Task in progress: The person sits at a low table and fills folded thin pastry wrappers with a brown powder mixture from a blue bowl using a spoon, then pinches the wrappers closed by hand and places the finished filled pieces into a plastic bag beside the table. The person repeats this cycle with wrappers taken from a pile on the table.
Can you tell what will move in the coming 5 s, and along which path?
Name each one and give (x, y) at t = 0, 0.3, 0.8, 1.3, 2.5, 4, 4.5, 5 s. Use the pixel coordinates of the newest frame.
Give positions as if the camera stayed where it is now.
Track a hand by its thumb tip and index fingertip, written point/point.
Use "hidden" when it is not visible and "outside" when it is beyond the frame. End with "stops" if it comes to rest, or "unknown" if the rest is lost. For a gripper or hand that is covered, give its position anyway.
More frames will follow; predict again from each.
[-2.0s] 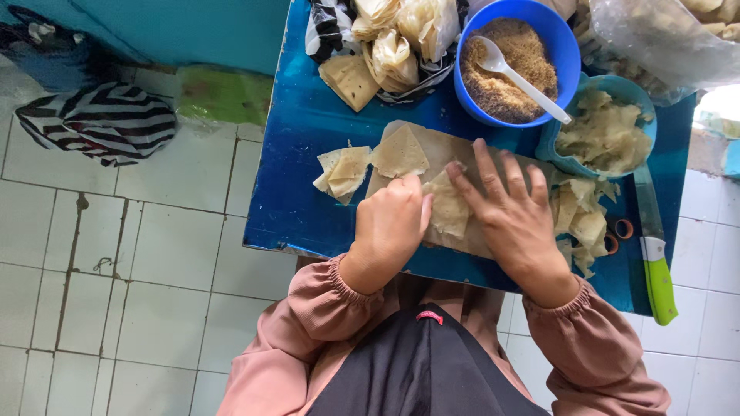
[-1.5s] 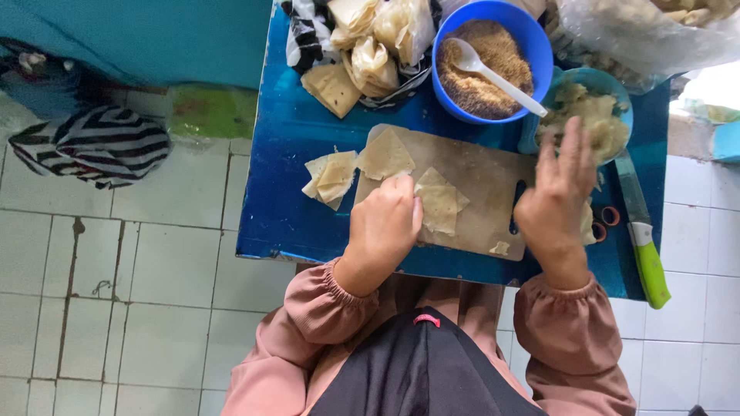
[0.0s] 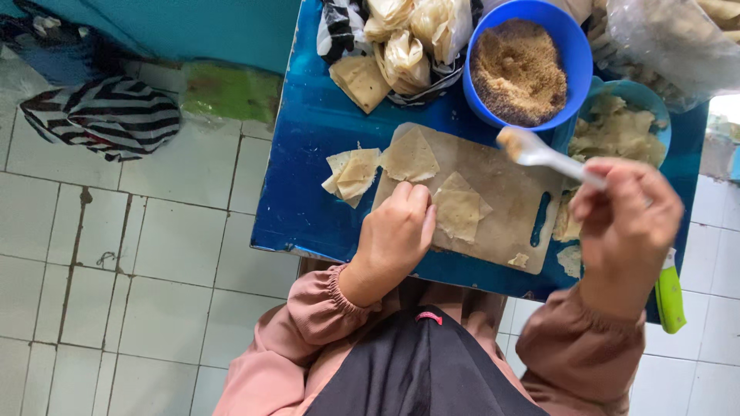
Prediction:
white plastic spoon: (557, 162) (505, 229) (513, 215) (561, 61) stops
thin pastry wrapper: (459, 208) (459, 208) (468, 211) (466, 206) (461, 204) (467, 188) (468, 188) (469, 182)
left hand: (434, 207)/(424, 207) (444, 209)/(438, 206) (450, 213)/(446, 209) (451, 206)/(451, 201) (437, 227)/(451, 202) (448, 207)/(456, 195) (461, 183)/(449, 180) (449, 186)/(450, 180)
right hand: (619, 175)/(591, 180) (528, 247)/(522, 234) (533, 251)/(537, 241) (519, 177)/(524, 184) (484, 227)/(477, 203) (478, 196)/(489, 190) (485, 191)/(493, 186) (485, 185)/(490, 177)

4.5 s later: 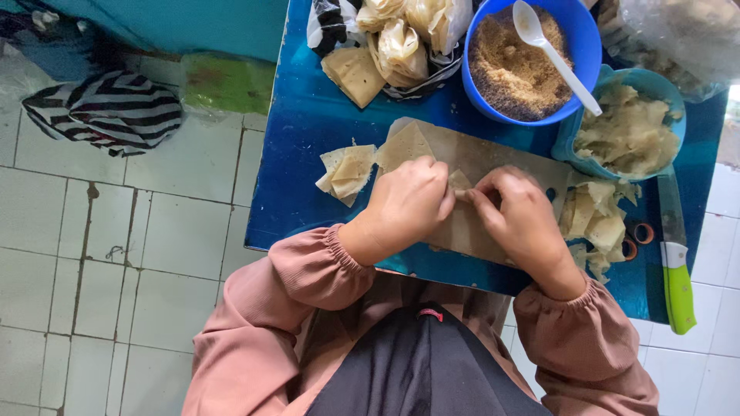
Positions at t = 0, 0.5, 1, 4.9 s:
thin pastry wrapper: (459, 191) (459, 185) (454, 164) hidden
clear plastic bag of filled rolls: (682, 35) (682, 35) (682, 35) outside
left hand: (449, 188)/(437, 184) (435, 191)/(436, 184) (436, 188)/(448, 147) outside
right hand: (474, 195)/(482, 190) (473, 190)/(477, 182) (469, 191)/(466, 161) outside

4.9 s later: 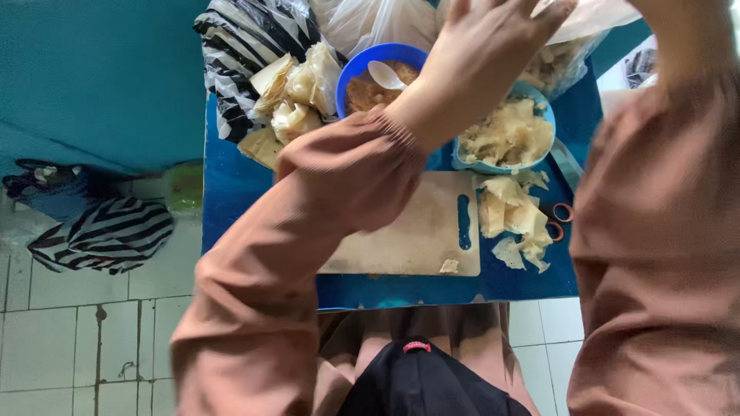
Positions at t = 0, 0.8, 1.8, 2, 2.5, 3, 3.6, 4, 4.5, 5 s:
thin pastry wrapper: hidden hidden (430, 240) (418, 243) (391, 220) (397, 203) (397, 203) (403, 198) (402, 197) (399, 192)
clear plastic bag of filled rolls: (584, 17) hidden outside stops
torn pastry scrap: (508, 251) (508, 251) (508, 251) (508, 251) (508, 251) (507, 246) (391, 230) (393, 210) (397, 209) hidden
left hand: (517, 38)/outside (432, 292)/(442, 281) (410, 245)/(423, 225) (400, 265)/(396, 217) (373, 224)/(366, 195) (366, 218)/(372, 186) (381, 228)/(381, 224) (378, 205)/(376, 203) (379, 229)/(384, 197) (378, 208)/(370, 202)
right hand: (589, 89)/(602, 60) (519, 236)/(523, 214) (427, 261)/(427, 227) (427, 248)/(426, 230) (415, 220)/(427, 187) (502, 254)/(508, 256) (404, 231)/(398, 223) (442, 179)/(441, 168) (462, 151)/(461, 134) (397, 201)/(365, 168)

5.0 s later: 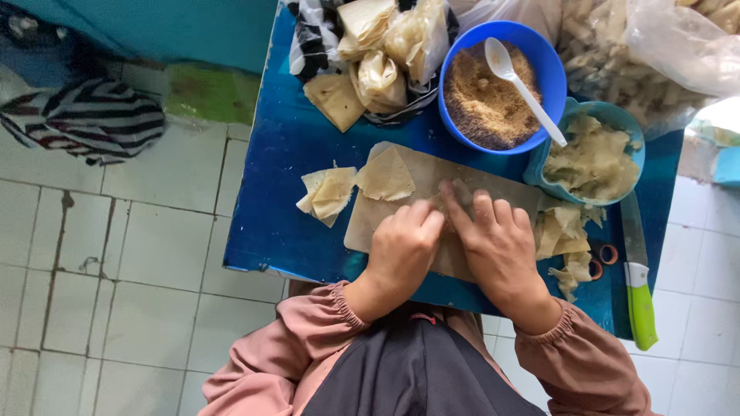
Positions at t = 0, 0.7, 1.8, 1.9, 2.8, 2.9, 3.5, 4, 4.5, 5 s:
white plastic spoon: (524, 91) (524, 91) (520, 69) (532, 79) (524, 224) (506, 242) (539, 113) (514, 113) stops
left hand: (445, 226)/(440, 218) (451, 226)/(438, 203) (442, 224)/(425, 209) (441, 224)/(423, 208) (435, 215)/(425, 213) (437, 216)/(427, 214) (449, 221)/(440, 221) (444, 218)/(441, 213) (443, 221)/(448, 193) (432, 235)/(443, 218)
right hand: (465, 224)/(447, 183) (561, 223)/(570, 180) (506, 67)/(511, 57) (524, 78)/(523, 73) (535, 227)/(530, 219) (504, 244)/(507, 236) (566, 112)/(573, 112) (476, 210)/(486, 212) (462, 217)/(462, 207) (465, 218)/(465, 211)

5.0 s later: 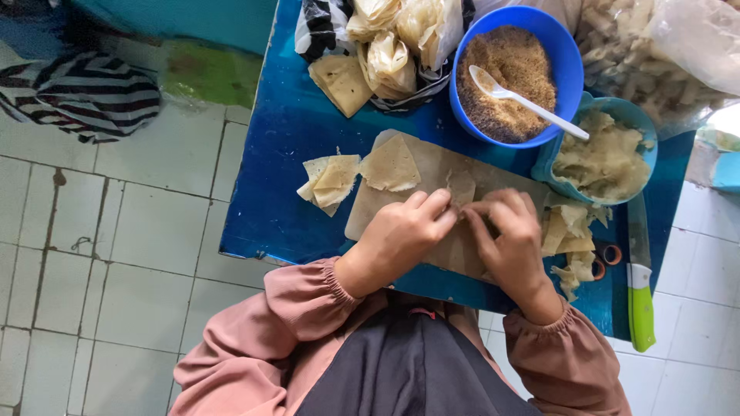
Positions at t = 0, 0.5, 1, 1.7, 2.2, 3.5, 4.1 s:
thin pastry wrapper: (460, 196) (465, 195) (464, 196) (458, 184) (453, 167) hidden hidden
thin pastry wrapper: hidden hidden hidden hidden hidden (533, 236) (467, 245)
folded stack of pastry wrappers: hidden hidden hidden hidden (578, 224) (536, 242) (471, 262)
left hand: (435, 228)/(447, 211) (442, 220)/(449, 212) (447, 199)/(445, 190) (442, 190)/(430, 173) (397, 198)/(391, 180) (505, 232)/(523, 240) (454, 252)/(469, 239)
right hand: (469, 212)/(469, 205) (467, 208)/(475, 200) (470, 206)/(472, 198) (464, 208)/(470, 178) (461, 182)/(464, 159) (545, 252)/(552, 250) (494, 248)/(488, 226)

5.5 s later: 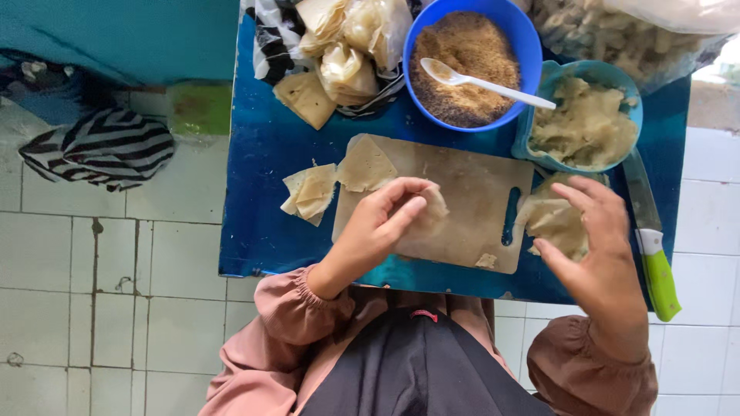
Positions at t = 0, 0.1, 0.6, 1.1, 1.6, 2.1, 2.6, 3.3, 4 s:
thin pastry wrapper: (427, 210) (437, 210) (440, 197) stops
tiny pastry scrap: (486, 261) (486, 261) (486, 261) (486, 261) (475, 264) (472, 239) hidden hidden hidden
left hand: (420, 205)/(431, 194) (428, 210)/(440, 192) (416, 204)/(420, 183) (409, 203)/(409, 189) (420, 228)/(421, 220) (449, 252)/(457, 238) (455, 251)/(461, 238) (512, 275)/(514, 252) (408, 210)/(400, 198)
right hand: (543, 240)/(560, 196) (530, 238)/(544, 194) (464, 202)/(470, 184) (564, 156)/(565, 154) (485, 275)/(483, 256) (498, 259)/(500, 241) (565, 266)/(577, 260) (528, 268)/(534, 260) (575, 272)/(581, 269)

